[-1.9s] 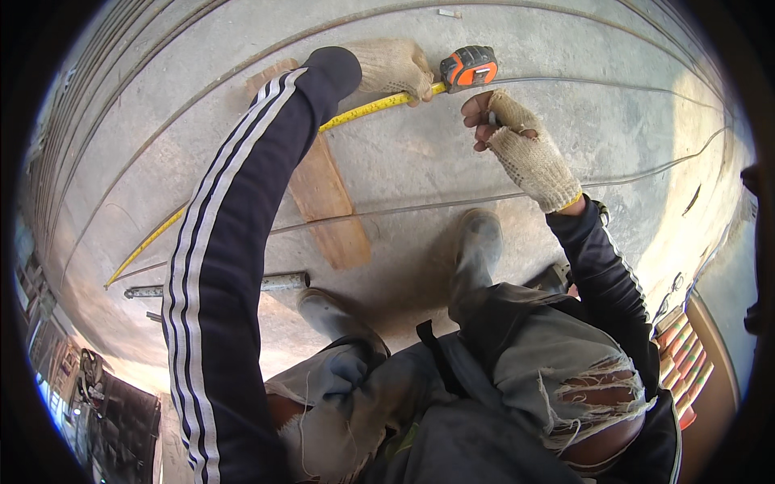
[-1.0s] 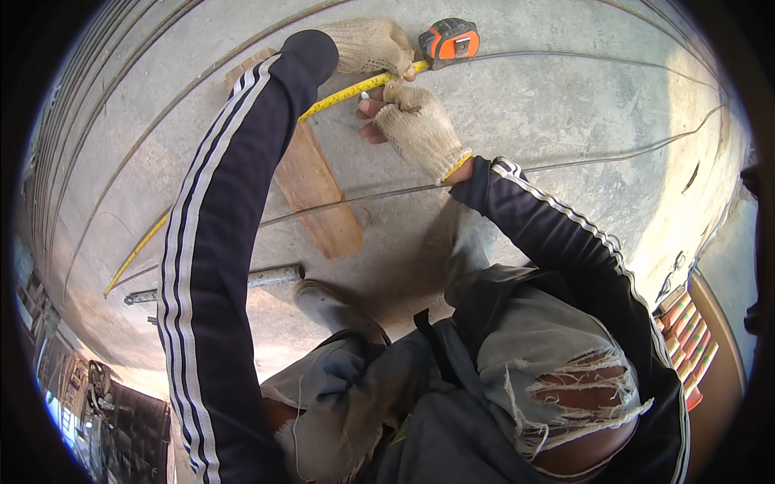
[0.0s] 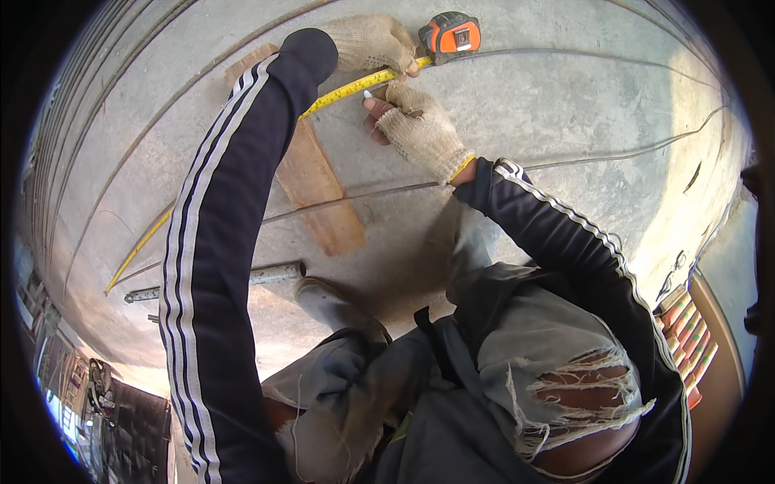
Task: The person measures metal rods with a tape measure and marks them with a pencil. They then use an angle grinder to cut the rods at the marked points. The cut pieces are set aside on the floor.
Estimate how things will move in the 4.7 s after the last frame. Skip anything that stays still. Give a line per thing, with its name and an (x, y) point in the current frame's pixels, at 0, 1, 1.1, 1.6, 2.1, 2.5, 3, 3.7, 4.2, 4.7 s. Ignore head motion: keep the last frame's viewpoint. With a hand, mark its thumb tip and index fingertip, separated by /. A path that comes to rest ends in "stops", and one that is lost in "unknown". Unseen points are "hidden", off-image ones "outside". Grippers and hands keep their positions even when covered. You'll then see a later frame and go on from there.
orange and black tape measure: (449, 36) (447, 35) (437, 29) (448, 43) (469, 43) (470, 33) (449, 51) (463, 48) (568, 47) (629, 61)
small white marking chalk: (368, 96) (431, 69) (450, 44) hidden hidden hidden hidden hidden hidden hidden
long thin metal rod: (511, 51) (636, 63) stops
left hand: (417, 81)/(401, 60) (415, 81)/(399, 73) (413, 80)/(396, 72) (418, 80)/(404, 80) (427, 62)/(421, 54) (362, 77)/(355, 73) (316, 107)/(307, 110) (326, 106)/(317, 103) (306, 98)/(299, 97) (512, 44)/(482, 38)
right hand: (369, 107)/(369, 116) (436, 76)/(419, 79) (449, 57)/(432, 57) (457, 49)/(443, 27) (474, 55)/(457, 27) (478, 46)/(470, 20) (461, 68)/(453, 38) (474, 65)/(468, 37) (570, 61)/(567, 38) (637, 72)/(632, 53)

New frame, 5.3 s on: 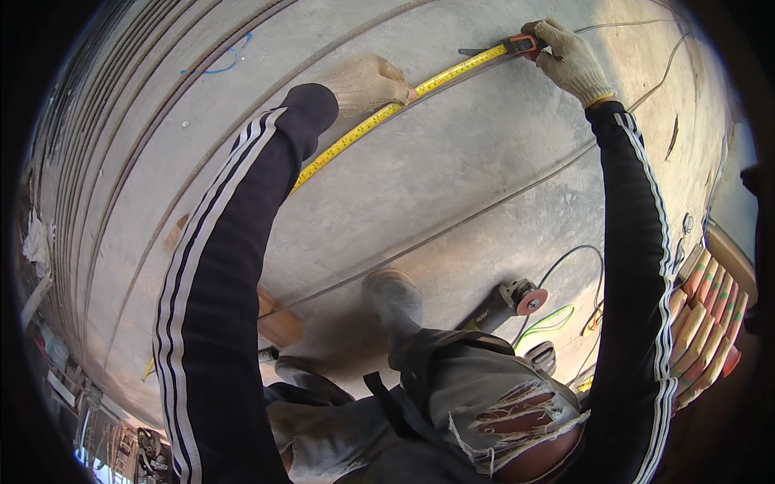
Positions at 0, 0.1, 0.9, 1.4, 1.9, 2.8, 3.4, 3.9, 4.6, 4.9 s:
small white marking chalk: hidden hidden hidden hidden (497, 106) (458, 82) (457, 80) (458, 80) (468, 79) (461, 78)
long thin metal rod: (586, 28) (586, 28) (471, 82) (472, 76) (554, 42) (545, 45) (541, 46) (539, 44) (535, 44) (533, 44)
left hand: (418, 101)/(401, 98) (428, 95)/(409, 93) (480, 78)/(456, 82) (500, 72)/(478, 70) (497, 74)/(476, 67) (494, 75)/(473, 73) (489, 68)/(476, 69) stops
right hand: (543, 53)/(527, 32) (541, 54)/(525, 33) (519, 40)/(518, 37) (517, 46)/(517, 35) (494, 110)/(481, 94) (461, 95)/(461, 96) (456, 95)/(458, 94) (460, 91)/(459, 88) (468, 99)/(473, 95) (462, 91)/(464, 87)

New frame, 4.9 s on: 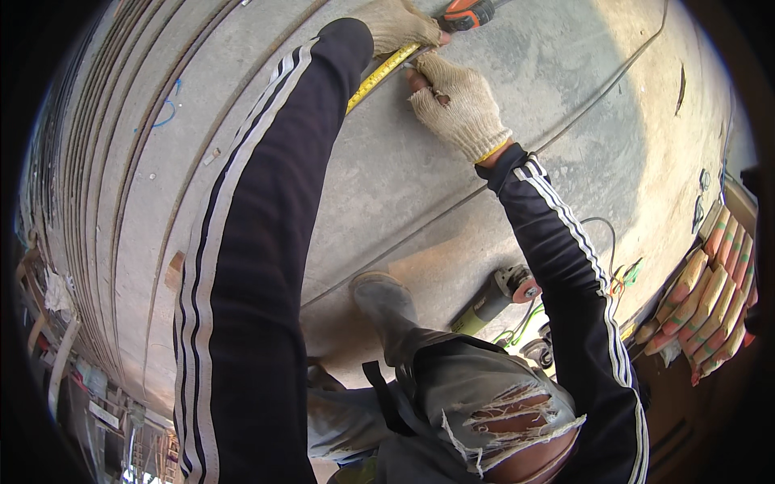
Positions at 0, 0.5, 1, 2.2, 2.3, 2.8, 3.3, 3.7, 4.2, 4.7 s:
orange and black tape measure: (466, 15) (467, 13) (461, 17) (187, 350) (195, 340) (358, 367) (354, 321) (350, 335) (359, 343) (347, 362)
long thin metal rod: (501, 4) outside (356, 34) stops
left hand: (444, 39)/(429, 42) (455, 43)/(436, 44) (455, 40)/(437, 47) (201, 375)/(197, 375) (206, 365)/(200, 365) (216, 354)/(211, 355) (259, 356)/(251, 355) (278, 372)/(276, 373) (300, 387)/(305, 378) (353, 396)/(336, 368)
right hand: (412, 81)/(415, 75) (472, 60)/(466, 41) (499, 36)/(467, 12) (228, 240)/(198, 236) (224, 300)/(197, 295) (382, 366)/(372, 358) (365, 354)/(357, 343) (363, 359)/(358, 350) (369, 357)/(366, 347) (364, 387)/(361, 373)

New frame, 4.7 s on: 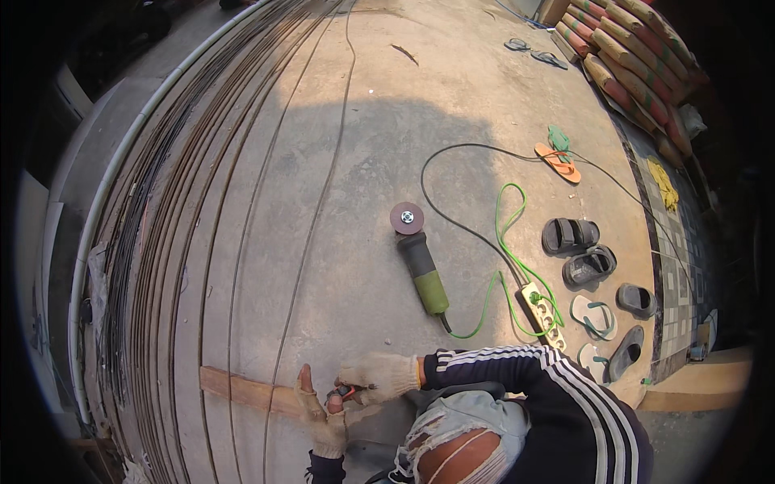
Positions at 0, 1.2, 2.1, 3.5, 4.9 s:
orange and black tape measure: (343, 392) (559, 294) hidden hidden hidden
green and grey angle grinder: (419, 263) (419, 263) (420, 252) (345, 386) (366, 342)
left hand: (334, 397)/(302, 370) (279, 427)/(266, 415) (320, 454)/(312, 442) (342, 436)/(335, 415) (278, 453)/(257, 446)
right hand: (360, 399)/(349, 385) (574, 300)/(572, 300) (417, 268)/(431, 258) (360, 400)/(355, 387) (379, 359)/(381, 343)

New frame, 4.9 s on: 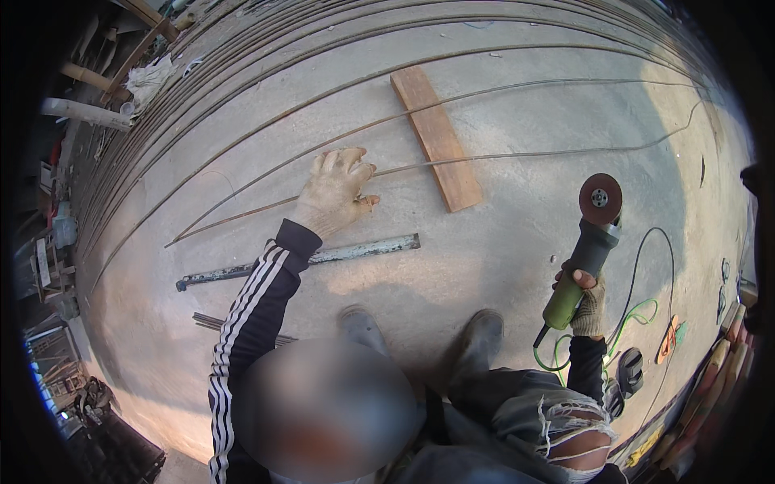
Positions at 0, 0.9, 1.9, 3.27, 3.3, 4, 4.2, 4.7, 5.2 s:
green and grey angle grinder: (587, 252) (583, 275) (583, 272) (574, 278) (575, 278) (562, 238) (560, 216) (550, 193) (539, 197)
long thin metal rod: (484, 91) (489, 87) (486, 71) stops
long thin metal rod with a kink: (509, 155) (509, 155) (512, 185) (510, 162) (512, 159) stops
left hand: (379, 202)/(371, 171) (333, 165)/(331, 160) (180, 244)/(180, 236) (374, 195)/(363, 196) (377, 192)/(366, 193) (401, 167)/(390, 155) (444, 197)/(432, 173) (508, 287)/(531, 244) (516, 282)/(535, 251)
right hand: (577, 270)/(571, 262) (569, 291)/(574, 283) (568, 288)/(573, 280) (562, 292)/(569, 282) (562, 292)/(569, 282) (552, 257)/(561, 243) (550, 231)/(558, 220) (548, 203)/(546, 198) (538, 205)/(533, 205)

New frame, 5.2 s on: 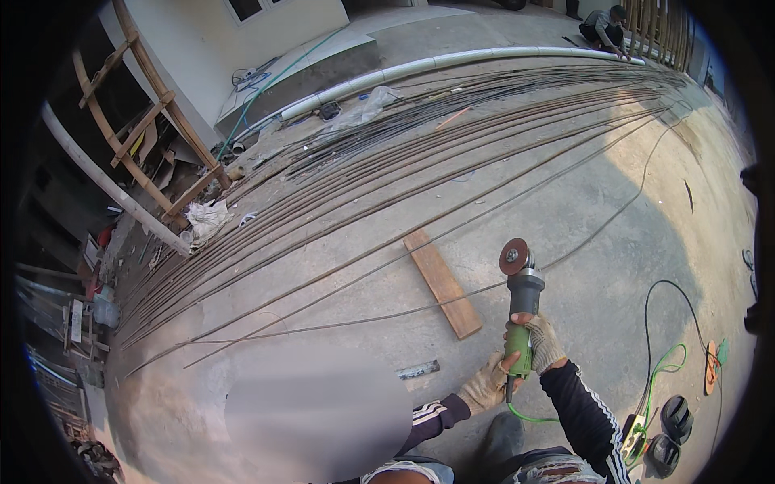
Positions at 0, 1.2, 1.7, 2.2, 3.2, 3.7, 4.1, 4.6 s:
long thin metal rod with a kink: (490, 287) (484, 288) (487, 287) (477, 291) stops
left hand: (516, 382)/(516, 351) (375, 325)/(368, 325) stops
right hand: (515, 317)/(516, 317) (513, 337)/(525, 325) (515, 335)/(530, 325) (507, 334)/(519, 320) stops

